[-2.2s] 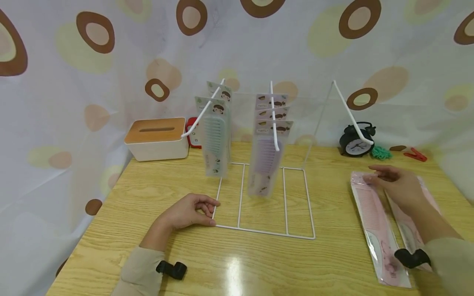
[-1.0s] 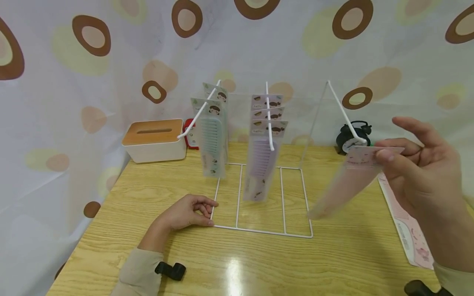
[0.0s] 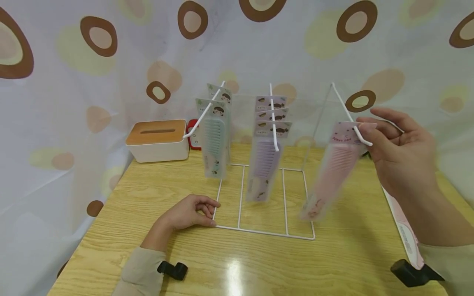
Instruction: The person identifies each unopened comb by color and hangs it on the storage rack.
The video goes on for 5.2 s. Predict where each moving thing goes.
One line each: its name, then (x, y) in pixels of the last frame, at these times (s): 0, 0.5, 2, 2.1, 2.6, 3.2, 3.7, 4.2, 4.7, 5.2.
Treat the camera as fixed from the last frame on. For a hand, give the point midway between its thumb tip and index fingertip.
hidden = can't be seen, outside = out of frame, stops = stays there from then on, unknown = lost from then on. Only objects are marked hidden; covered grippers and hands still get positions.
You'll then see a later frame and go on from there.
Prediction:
pink comb in clear packaging: (333, 170) (319, 139) (319, 131) stops
pink comb in clear packaging: (401, 223) (401, 223) (401, 223) (401, 223) (405, 220) (396, 229) (400, 223) (385, 204) (356, 191) (346, 183)
right hand: (367, 121) (355, 102) (378, 160) (382, 166) (382, 180) (375, 175) (397, 160) (412, 162) (389, 139) (377, 137)

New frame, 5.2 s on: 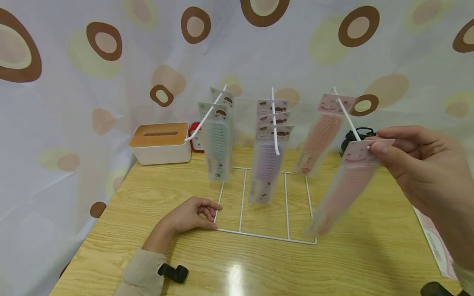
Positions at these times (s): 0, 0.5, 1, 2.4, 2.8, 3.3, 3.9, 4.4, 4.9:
pink comb in clear packaging: (347, 187) (330, 162) (327, 156) (326, 151) stops
pink comb in clear packaging: (432, 235) (432, 235) (432, 235) (432, 235) (432, 235) (432, 230) (428, 227) (423, 218) (399, 212)
right hand: (379, 141) (365, 127) (360, 117) (385, 175) (395, 185) (406, 188) (411, 189) (406, 178) (409, 157)

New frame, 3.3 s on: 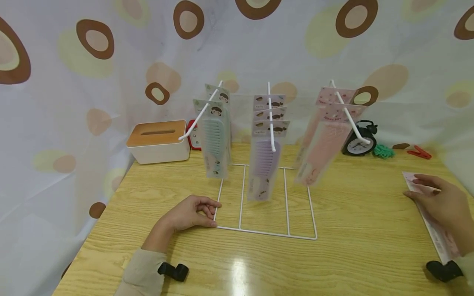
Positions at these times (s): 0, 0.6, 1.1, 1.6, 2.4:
pink comb in clear packaging: (433, 224) (430, 221) (424, 212) (399, 207) hidden
right hand: (408, 181) (413, 182) (407, 171) (410, 150) unknown

